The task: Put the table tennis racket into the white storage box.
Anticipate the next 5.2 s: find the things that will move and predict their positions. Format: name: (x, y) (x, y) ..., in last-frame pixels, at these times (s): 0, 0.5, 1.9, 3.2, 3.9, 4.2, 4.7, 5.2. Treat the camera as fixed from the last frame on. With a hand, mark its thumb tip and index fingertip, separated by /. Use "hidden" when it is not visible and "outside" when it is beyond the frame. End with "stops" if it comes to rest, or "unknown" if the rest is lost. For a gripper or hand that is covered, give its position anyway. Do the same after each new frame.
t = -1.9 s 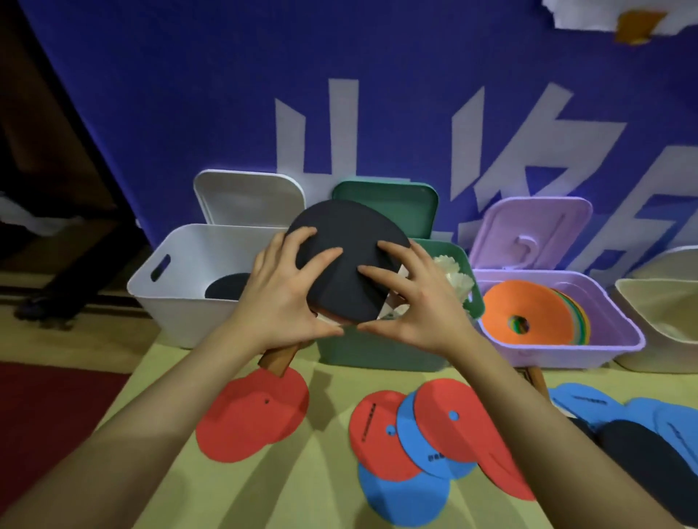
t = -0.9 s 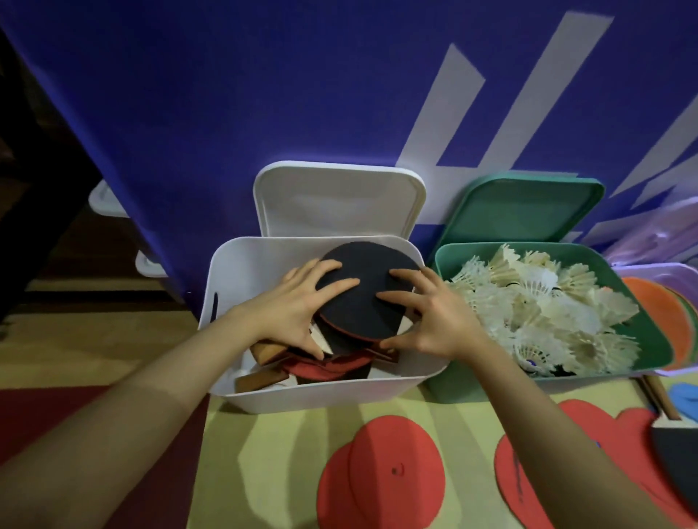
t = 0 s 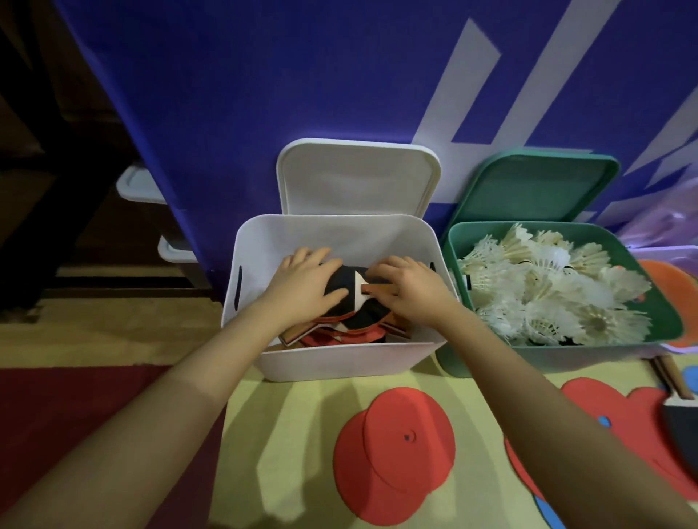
black table tennis racket: (336, 290) (320, 287) stops
black table tennis racket: outside outside (694, 451) (678, 451) (695, 443) (665, 426) (675, 422) outside
left hand: (347, 287)/(344, 255) (556, 335)/(542, 296) outside outside outside/(696, 444) outside/(670, 422) outside/(682, 416) outside
right hand: (369, 286)/(363, 270) (599, 341)/(576, 319) outside outside outside outside outside outside

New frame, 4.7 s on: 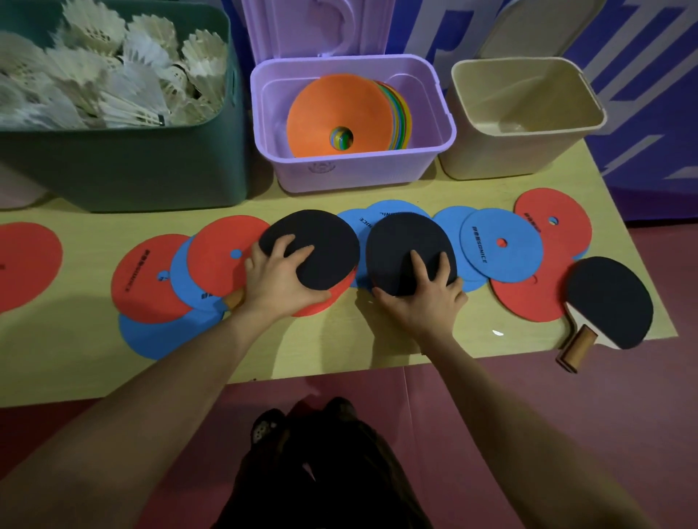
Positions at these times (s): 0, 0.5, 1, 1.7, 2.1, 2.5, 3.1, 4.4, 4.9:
black table tennis racket: (311, 250) (186, 219) outside outside outside hidden hidden hidden hidden
black table tennis racket: (409, 254) (301, 210) outside outside outside outside outside hidden hidden
left hand: (331, 291)/(310, 241) (223, 294)/(185, 184) outside outside outside outside outside (281, 110)/(296, 99) (502, 193)/(489, 184)
right hand: (376, 287)/(415, 250) (256, 280)/(300, 212) outside outside outside outside outside (327, 125)/(340, 118) (522, 201)/(527, 193)

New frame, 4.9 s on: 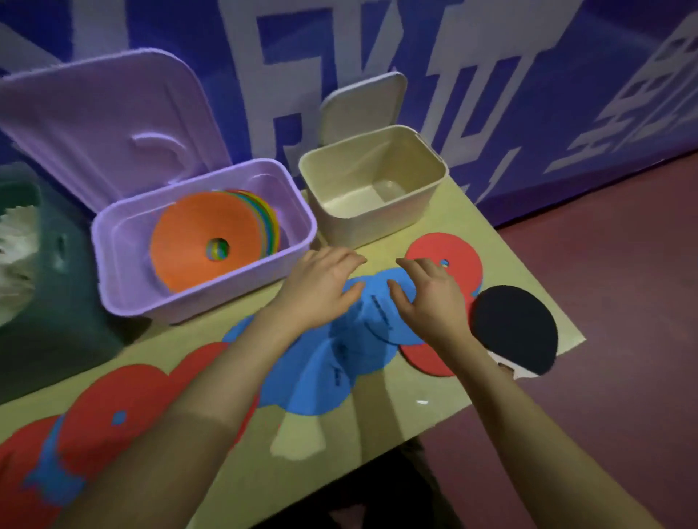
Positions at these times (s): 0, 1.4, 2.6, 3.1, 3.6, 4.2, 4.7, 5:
black table tennis racket: (514, 332) (452, 306) (22, 339) outside outside outside outside outside
left hand: (363, 285)/(357, 270) (432, 301)/(422, 277) outside outside outside outside outside outside
right hand: (390, 280)/(398, 264) (445, 355)/(463, 294) outside outside outside outside outside outside

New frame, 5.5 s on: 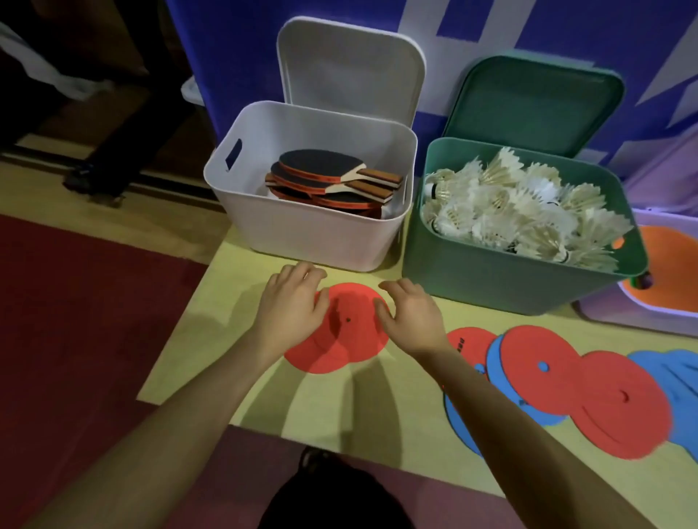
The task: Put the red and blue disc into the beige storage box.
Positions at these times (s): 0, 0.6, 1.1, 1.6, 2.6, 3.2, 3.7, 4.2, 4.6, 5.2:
red flat disc: (350, 321) (324, 339) (321, 343) (410, 358) (528, 380) (562, 382) outside outside outside outside
red flat disc: (317, 345) (319, 342) (317, 339) (409, 347) (534, 372) (570, 373) outside outside outside outside
red flat disc with hole: (542, 368) (542, 368) (542, 368) (542, 368) hidden (574, 363) outside outside outside outside
left hand: (328, 291)/(322, 282) (308, 322)/(308, 295) (309, 337)/(308, 289) (384, 353)/(384, 303) (536, 381)/(519, 319) (563, 370)/(574, 322) outside outside outside outside
right hand: (376, 298)/(380, 285) (321, 338)/(367, 304) (340, 337)/(347, 313) (435, 357)/(443, 333) (569, 375)/(579, 351) (614, 385)/(622, 352) outside outside outside outside

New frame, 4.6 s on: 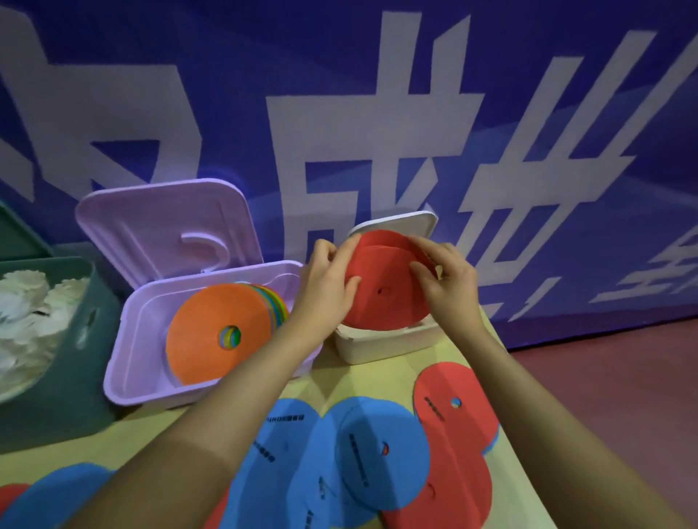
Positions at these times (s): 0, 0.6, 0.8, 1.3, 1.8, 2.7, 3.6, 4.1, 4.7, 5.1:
red flat disc: (384, 286) (393, 310) (391, 309) (391, 309) (391, 309) (391, 309) (391, 309) (391, 309) (391, 309) hidden
red flat disc: (385, 273) (394, 302) (399, 301) hidden hidden hidden hidden hidden hidden hidden
red flat disc with hole: (385, 257) (393, 295) hidden hidden hidden hidden hidden hidden hidden hidden
blue flat disc with hole: (384, 450) (384, 450) (384, 450) (384, 450) (382, 460) (429, 492) (431, 475) (445, 438) (456, 399) (418, 295)
red flat disc: (438, 491) (438, 491) (438, 491) (438, 491) (438, 491) (445, 501) (439, 486) (448, 449) (459, 406) (419, 304)
left hand: (355, 280)/(356, 233) (377, 299)/(368, 271) (386, 290)/(378, 263) (371, 399)/(358, 394) (370, 472)/(352, 419) outside/(408, 460) (435, 494)/(398, 424) (434, 433)/(413, 392) (456, 395)/(434, 357) (413, 292)/(406, 257)
right hand: (414, 263)/(409, 236) (411, 288)/(403, 272) (418, 286)/(410, 271) (407, 402)/(408, 382) (402, 440)/(399, 417) (457, 491)/(480, 450) (467, 477)/(464, 438) (481, 425)/(473, 403) (502, 388)/(492, 364) (463, 285)/(458, 259)

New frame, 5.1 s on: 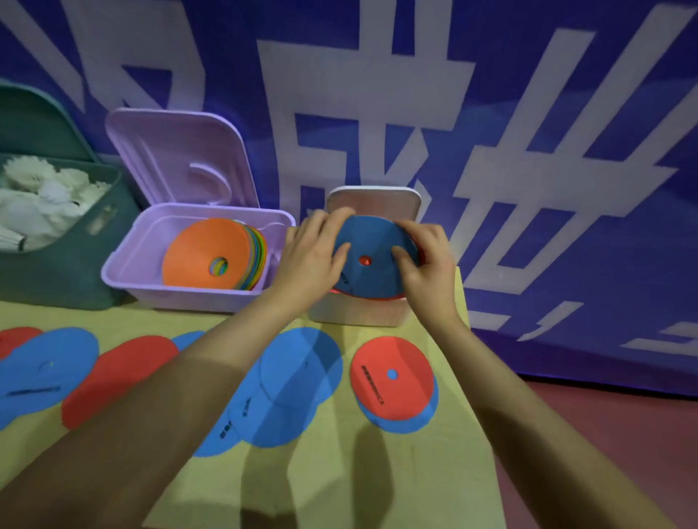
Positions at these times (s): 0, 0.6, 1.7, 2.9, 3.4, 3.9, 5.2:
blue flat disc with hole: (368, 257) (359, 278) (357, 277) (357, 277) (357, 277) (357, 277) hidden
red flat disc with hole: (392, 375) (392, 375) (399, 397) (298, 375) (298, 376) (295, 358) (362, 276)
blue flat disc: (404, 421) (404, 421) (397, 356) (291, 347) (291, 343) (266, 321) (353, 243)
left hand: (347, 244)/(349, 211) (346, 255)/(351, 236) (376, 402)/(371, 361) (277, 365)/(272, 331) (274, 368)/(292, 322) (267, 343)/(272, 300) (344, 254)/(346, 236)
right hand: (399, 250)/(397, 222) (387, 261)/(383, 248) (402, 397)/(435, 369) (319, 362)/(339, 357) (319, 369)/(330, 344) (319, 344)/(322, 318) (379, 254)/(378, 242)

